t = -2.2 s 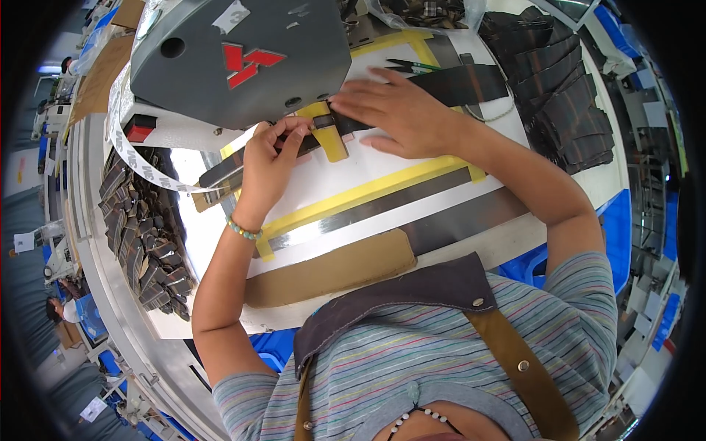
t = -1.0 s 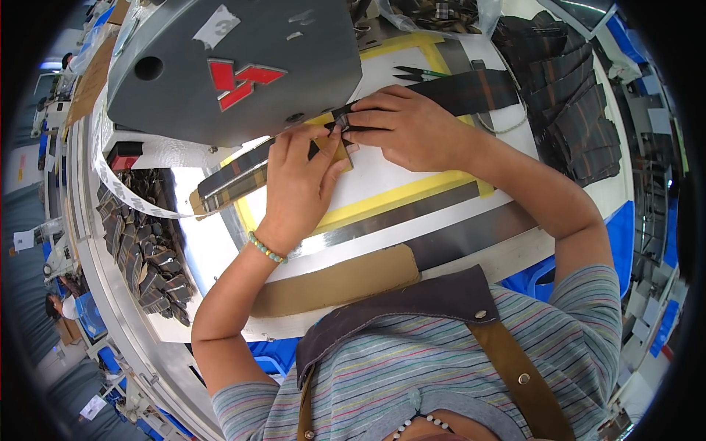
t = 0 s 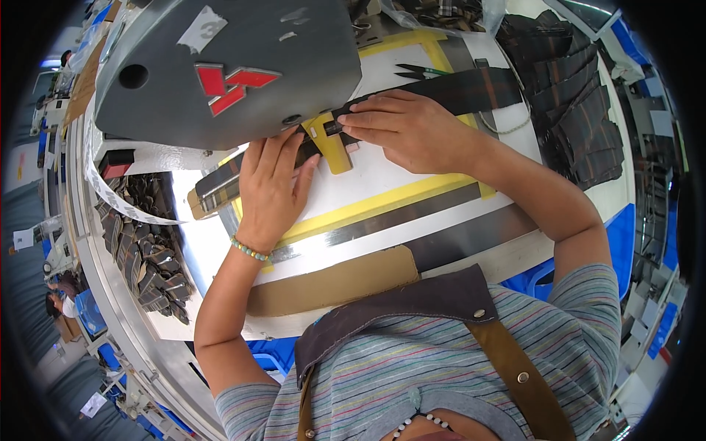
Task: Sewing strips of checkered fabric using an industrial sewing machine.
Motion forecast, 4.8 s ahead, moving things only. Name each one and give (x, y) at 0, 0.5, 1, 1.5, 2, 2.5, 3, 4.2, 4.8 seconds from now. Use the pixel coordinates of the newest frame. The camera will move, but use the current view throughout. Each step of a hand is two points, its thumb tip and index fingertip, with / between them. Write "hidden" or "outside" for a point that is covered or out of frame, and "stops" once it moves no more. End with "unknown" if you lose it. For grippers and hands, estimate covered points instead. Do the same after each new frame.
checkered fabric strip with zipper: (340, 126) (340, 126) (338, 121) (458, 66) (458, 62) (340, 122) (341, 120) (297, 128) (303, 136)
long tan pad: (334, 282) (334, 282) (334, 282) (334, 282) (334, 282) (334, 282) (334, 282) (334, 282) (320, 269)
left hand: (311, 160)/(300, 121) (327, 182)/(322, 129) (327, 178)/(318, 123) (317, 148)/(302, 114) (318, 145)/(301, 111) (316, 164)/(311, 116) (315, 162)/(313, 117) (407, 377)/(435, 383) (331, 289)/(316, 228)
right hand: (386, 139)/(349, 129) (385, 141)/(351, 130) (378, 136)/(348, 125) (370, 107)/(344, 97) (369, 112)/(345, 110) (369, 125)/(346, 112) (371, 127)/(349, 110) (374, 113)/(342, 108) (378, 124)/(351, 113)

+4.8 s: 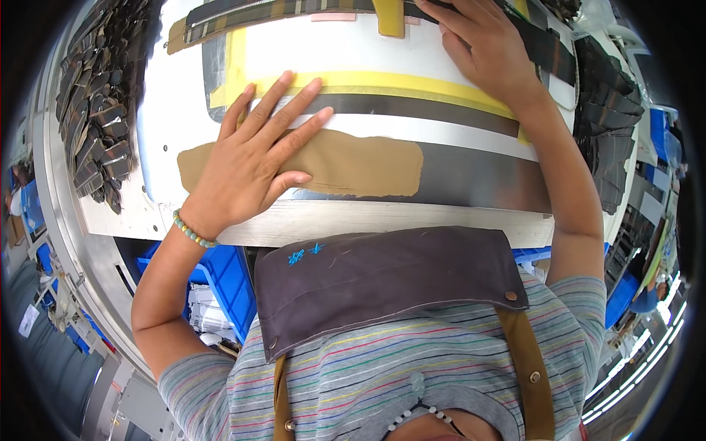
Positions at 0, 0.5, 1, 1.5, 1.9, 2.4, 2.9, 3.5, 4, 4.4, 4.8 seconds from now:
checkered fabric strip with zipper: (359, 6) (405, 3) (408, 4) outside outside (411, 7) (412, 6) (413, 13) (413, 4) (411, 9) (387, 58)
long tan pad: (309, 163) (307, 165) (320, 140) (321, 152) stops
left hand: (320, 191)/(325, 111) (358, 211)/(380, 130) (374, 186)/(408, 117) (488, 431)/(514, 390) (377, 164)/(430, 129) (352, 40)/(360, 1) (354, 46)/(360, 5) unknown
right hand: (450, 33)/(428, 8) (445, 36)/(422, 9) (441, 31)/(424, 8) (453, 30)/(435, 6) (440, 26)/(421, 1) (448, 30)/(427, 3) (448, 34)/(426, 6) (447, 40)/(426, 13) (445, 34)/(429, 6) (433, 38)/(425, 8) (426, 74)/(427, 69)

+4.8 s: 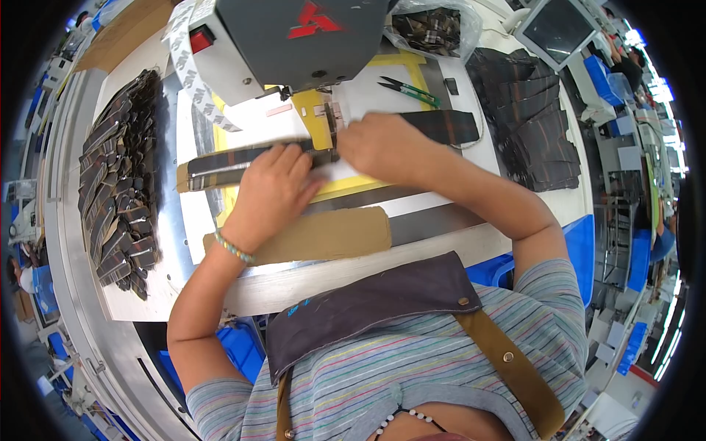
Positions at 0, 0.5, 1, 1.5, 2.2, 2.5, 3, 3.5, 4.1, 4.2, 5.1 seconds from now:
checkered fabric strip with zipper: (327, 153) (357, 174) (344, 163) (283, 188) (209, 199) (254, 197) (250, 170) (275, 144) (275, 135) stops
green thread snips: (410, 90) (409, 88) (360, 125) (402, 110) (446, 98) stops
left hand: (314, 184)/(311, 158) (327, 194)/(345, 176) (312, 184)/(332, 162) (232, 187)/(222, 140) (59, 198)/(60, 204) (126, 188)/(129, 168) (239, 181)/(242, 138) (267, 138)/(266, 132) (270, 127)/(266, 122) (270, 126)/(266, 122) (258, 130)/(260, 120)
right hand: (356, 155)/(356, 151) (415, 104)/(395, 81) (357, 135)/(353, 128) (386, 105)/(383, 100) (324, 172)/(320, 192) (343, 196)/(341, 200) (272, 177)/(270, 168) (348, 136)/(341, 106) (364, 104)/(357, 95) (359, 112)/(353, 106) (349, 151)/(332, 133)

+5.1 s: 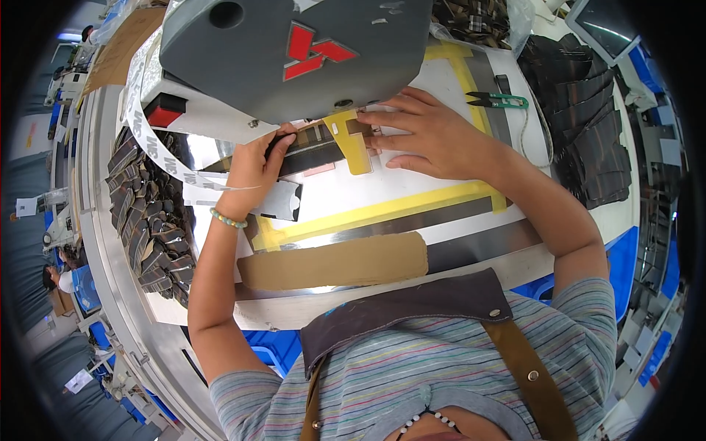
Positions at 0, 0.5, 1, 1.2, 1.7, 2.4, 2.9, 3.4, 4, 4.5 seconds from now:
checkered fabric strip with zipper: (307, 149) (308, 150) (314, 147) (316, 143) (314, 144) (315, 145) (318, 144) stops
left hand: (287, 143)/(287, 132) (302, 133)/(298, 128) (303, 140)/(300, 128) (311, 167)/(306, 143) (315, 181)/(314, 147) stops
right hand: (389, 165)/(369, 145) (400, 142)/(377, 127) (392, 160)/(372, 143) (392, 160)/(372, 142) (394, 161)/(374, 142) stops

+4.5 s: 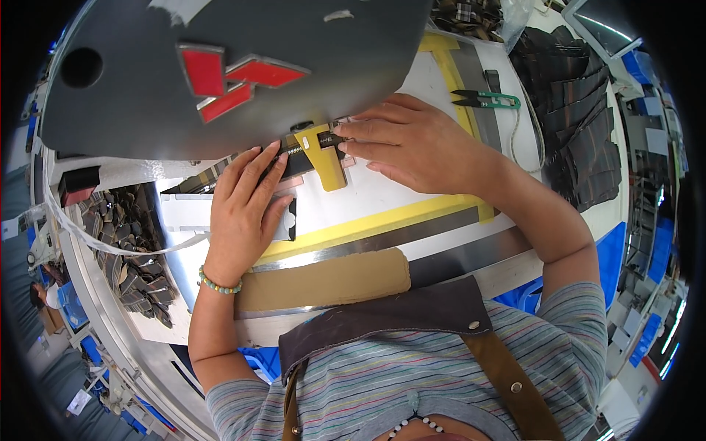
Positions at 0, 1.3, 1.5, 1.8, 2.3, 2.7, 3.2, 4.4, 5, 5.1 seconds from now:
checkered fabric strip with zipper: (289, 158) (291, 156) (291, 158) (289, 156) (248, 174) (248, 174) (234, 170) (226, 173) (229, 169) (230, 166)
small checkered fabric tab: hidden hidden hidden (486, 53) (338, 229) (325, 195) (303, 168) (320, 143) (327, 140) (330, 140)
left hand: (281, 197)/(282, 156) (285, 199)/(285, 155) (282, 198)/(283, 156) (285, 196)/(285, 154) (338, 222)/(355, 195) (307, 176)/(325, 177) (306, 184)/(299, 154) (330, 191)/(323, 142) stops
right hand: (370, 165)/(353, 150) (373, 158)/(355, 145) (440, 75)/(441, 63) (493, 72)/(491, 56) (370, 208)/(346, 190) (368, 199)/(354, 179) (359, 152)/(354, 146) (365, 164)/(345, 141) (365, 162)/(349, 136) (365, 153)/(351, 119)

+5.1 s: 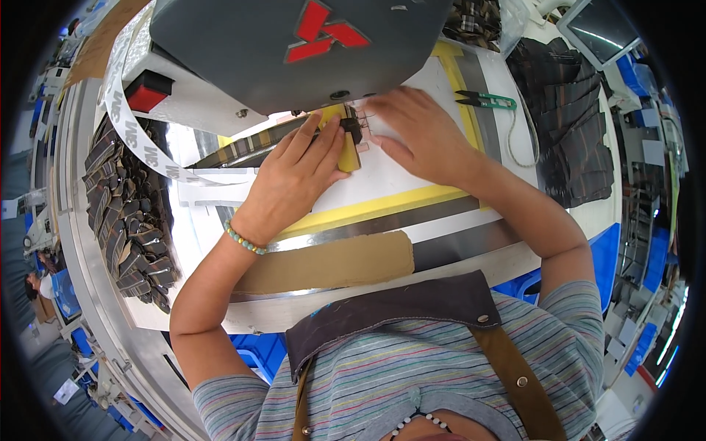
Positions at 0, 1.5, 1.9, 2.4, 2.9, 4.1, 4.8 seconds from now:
checkered fabric strip with zipper: (252, 146) (253, 143) (274, 142) (270, 152) (367, 201) (365, 176) (364, 173)
left hand: (337, 176)/(337, 133) (319, 184)/(326, 137) (252, 207)/(248, 177) (313, 207)/(314, 200) (342, 221)/(343, 176) (355, 169)/(354, 130) (338, 160)/(340, 128)
right hand: (376, 143)/(365, 111) (384, 130)/(376, 96) (395, 133)/(388, 102) (388, 207)/(363, 197) (412, 122)/(414, 120) (424, 80)/(401, 75) (404, 131)/(370, 138)

